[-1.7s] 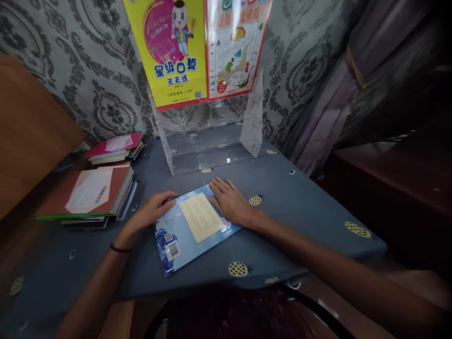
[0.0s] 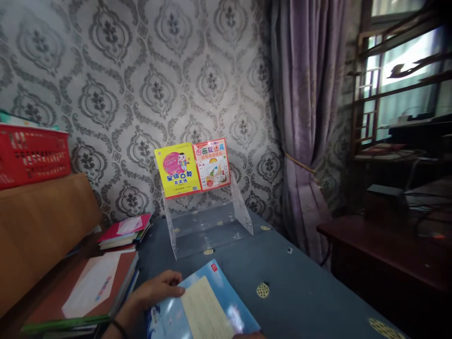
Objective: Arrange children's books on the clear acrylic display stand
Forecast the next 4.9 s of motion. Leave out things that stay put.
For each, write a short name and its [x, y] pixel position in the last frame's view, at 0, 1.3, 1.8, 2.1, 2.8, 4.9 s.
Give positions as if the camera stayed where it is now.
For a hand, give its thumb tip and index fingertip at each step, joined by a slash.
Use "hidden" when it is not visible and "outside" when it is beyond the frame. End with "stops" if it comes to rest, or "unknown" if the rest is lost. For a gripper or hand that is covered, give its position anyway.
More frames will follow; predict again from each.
blue fairy-tale book: [199, 313] [202, 302] [199, 297] [198, 290] [194, 280] [198, 288]
left hand: [188, 291]/[179, 292] [177, 267]/[188, 277] [169, 271]/[174, 275] unknown

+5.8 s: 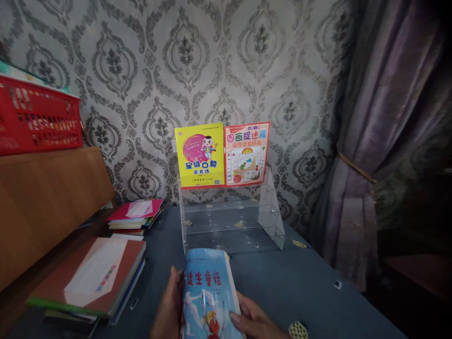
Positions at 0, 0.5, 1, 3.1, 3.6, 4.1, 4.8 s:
blue fairy-tale book: [209, 309] [212, 316] outside outside [210, 325] [218, 184] [211, 158]
left hand: [179, 264]/[196, 268] [193, 281]/[191, 269] [193, 290]/[191, 280] unknown
right hand: [233, 317]/[206, 289] [232, 307]/[217, 288] [225, 301]/[218, 279] [220, 303]/[199, 308] [234, 306]/[217, 311] [243, 191]/[243, 187] unknown

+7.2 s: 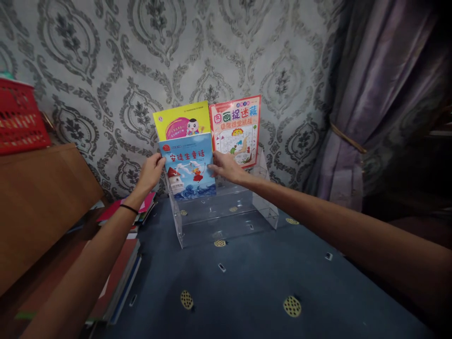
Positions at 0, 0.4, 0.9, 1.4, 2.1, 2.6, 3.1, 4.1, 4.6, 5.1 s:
right hand: [208, 167]/[206, 162] [210, 168]/[209, 158] [214, 170]/[211, 158] [212, 171]/[209, 160] [214, 175]/[209, 160] [214, 177]/[209, 164] [215, 179]/[210, 167] [215, 178]/[211, 171] [215, 179]/[211, 176] [217, 180]/[212, 177]

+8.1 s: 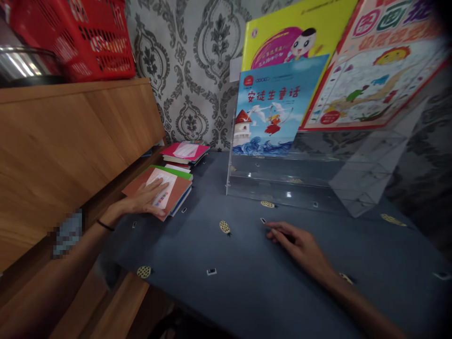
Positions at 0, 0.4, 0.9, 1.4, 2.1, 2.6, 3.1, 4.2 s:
hidden-pictures book with red-brown back cover: [157, 190] [158, 191] [205, 246] [314, 284] [258, 264] [254, 262] stops
left hand: [163, 213]/[168, 184] [149, 212]/[169, 198] [192, 257]/[214, 251] [234, 221]/[231, 221] [219, 209]/[216, 203] [219, 216]/[221, 205] [215, 216]/[219, 207] [225, 223]/[226, 209]
right hand: [270, 229]/[262, 225] [269, 231]/[261, 227] [237, 258]/[231, 232] [294, 262]/[262, 243] [270, 245]/[271, 241] [227, 235]/[219, 220] [258, 230]/[257, 213] [264, 230]/[256, 213]

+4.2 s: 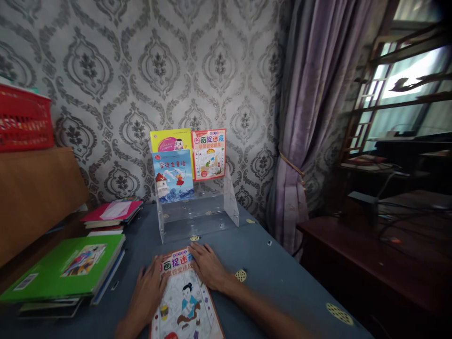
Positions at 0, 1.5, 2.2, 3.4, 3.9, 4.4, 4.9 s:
left hand: [162, 273]/[163, 257] [150, 278]/[158, 258] [180, 271]/[184, 259] [154, 265]/[161, 257] [156, 266]/[162, 258] [155, 280]/[157, 263] [149, 272]/[147, 262]
right hand: [192, 261]/[186, 249] [165, 271]/[160, 259] [193, 259]/[184, 251] [155, 314]/[140, 312] outside [199, 305]/[191, 287] [190, 293]/[185, 276]

